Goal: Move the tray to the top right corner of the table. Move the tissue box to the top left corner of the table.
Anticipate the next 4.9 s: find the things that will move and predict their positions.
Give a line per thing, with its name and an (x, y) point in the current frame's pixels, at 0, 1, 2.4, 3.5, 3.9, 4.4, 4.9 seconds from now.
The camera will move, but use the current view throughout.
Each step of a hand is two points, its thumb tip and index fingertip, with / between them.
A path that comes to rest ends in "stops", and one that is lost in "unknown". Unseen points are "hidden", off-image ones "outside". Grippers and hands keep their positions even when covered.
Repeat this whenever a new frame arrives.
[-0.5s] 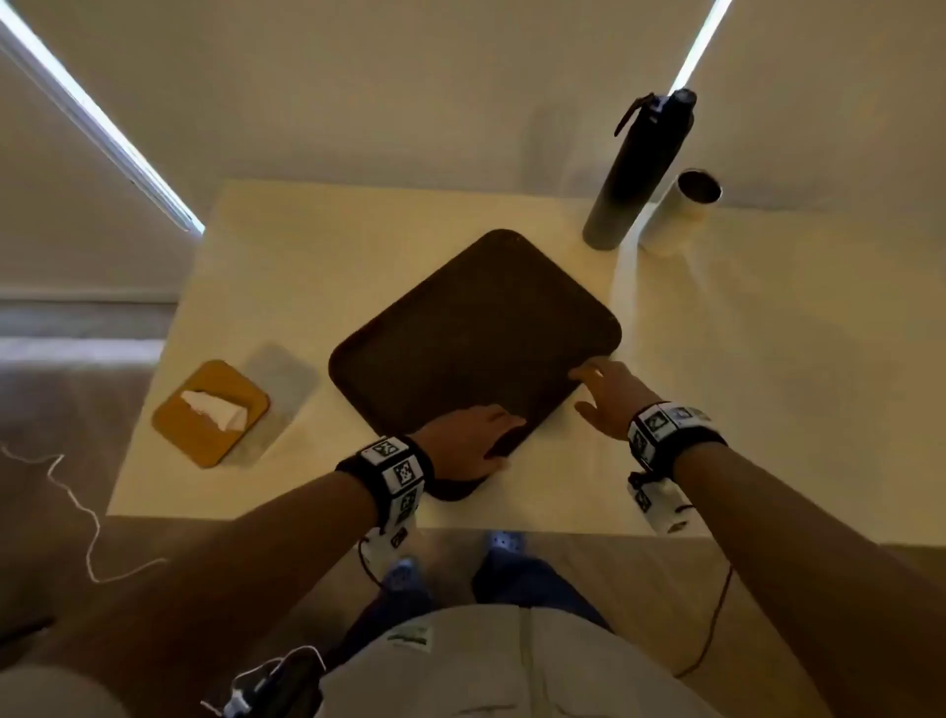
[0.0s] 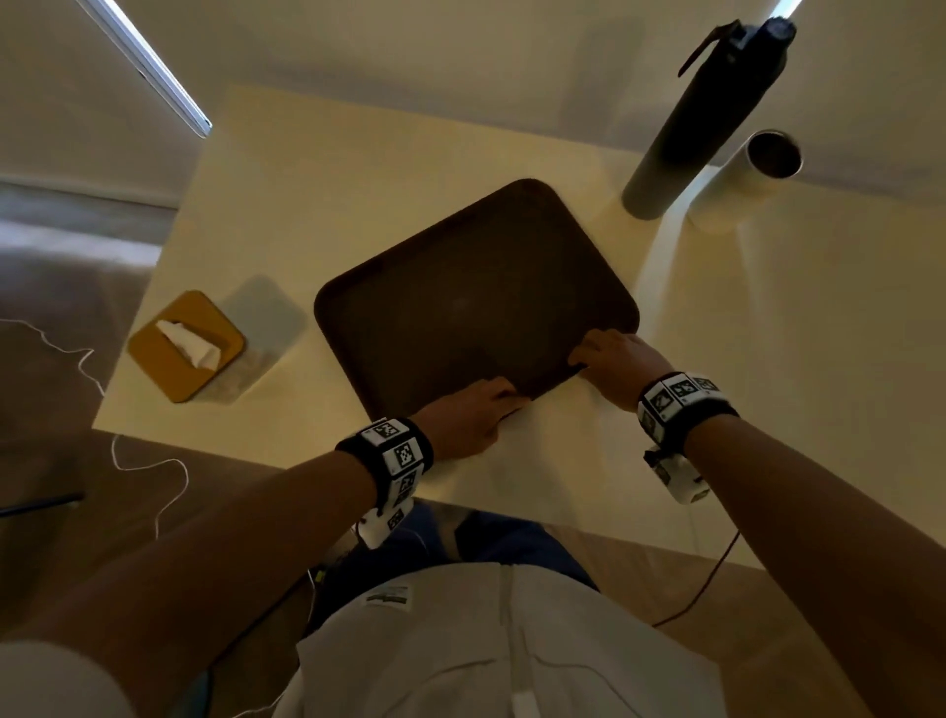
dark brown tray: (476, 314) (451, 286) (463, 224) (461, 221) (470, 221) stops
tissue box with orange lid: (186, 345) (186, 345) (186, 345) (186, 345) (186, 345) (187, 348) (183, 269)
left hand: (494, 424)/(525, 398) (362, 354)/(330, 290) (374, 291)/(314, 239) (352, 298)/(331, 255) (203, 394)/(160, 321) (148, 385)/(169, 319) (141, 302)/(162, 241)
right hand: (583, 370)/(570, 359) (481, 399)/(528, 355) (520, 327)/(583, 294) (498, 316)/(550, 264) (311, 357)/(323, 299) (199, 391)/(222, 307) (187, 315)/(223, 240)

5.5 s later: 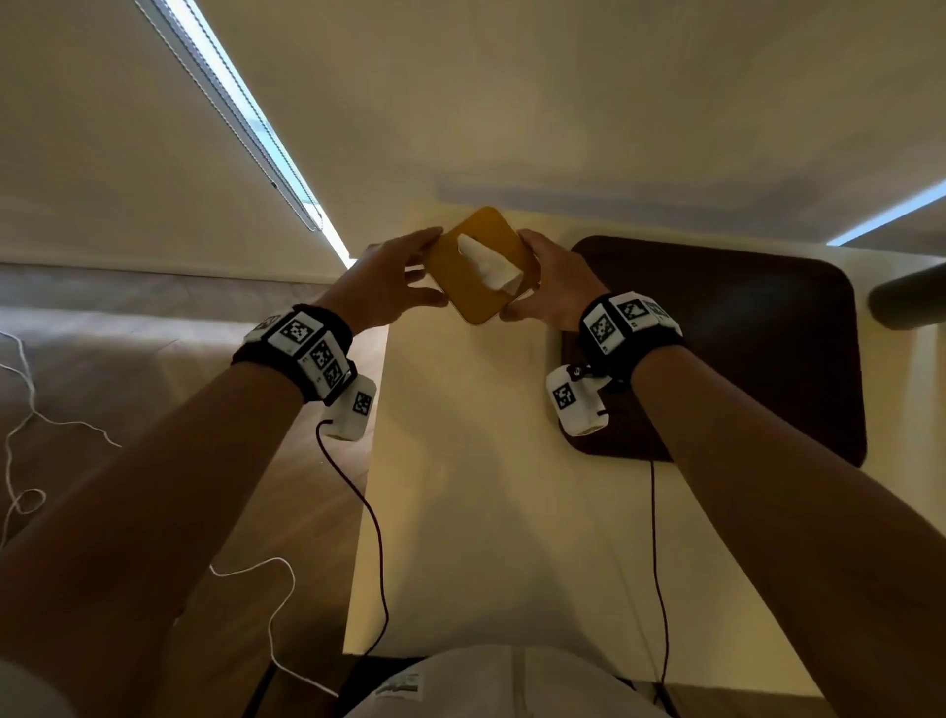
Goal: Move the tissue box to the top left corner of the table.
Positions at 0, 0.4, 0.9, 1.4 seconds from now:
tissue box with orange lid: (479, 265) (483, 252) (482, 248) (480, 239)
left hand: (443, 309)/(439, 241) (438, 293)/(440, 227) (443, 291)/(459, 215) (453, 292)/(439, 221)
right hand: (498, 321)/(517, 236) (499, 304)/(529, 226) (444, 315)/(533, 262) (484, 294)/(516, 224)

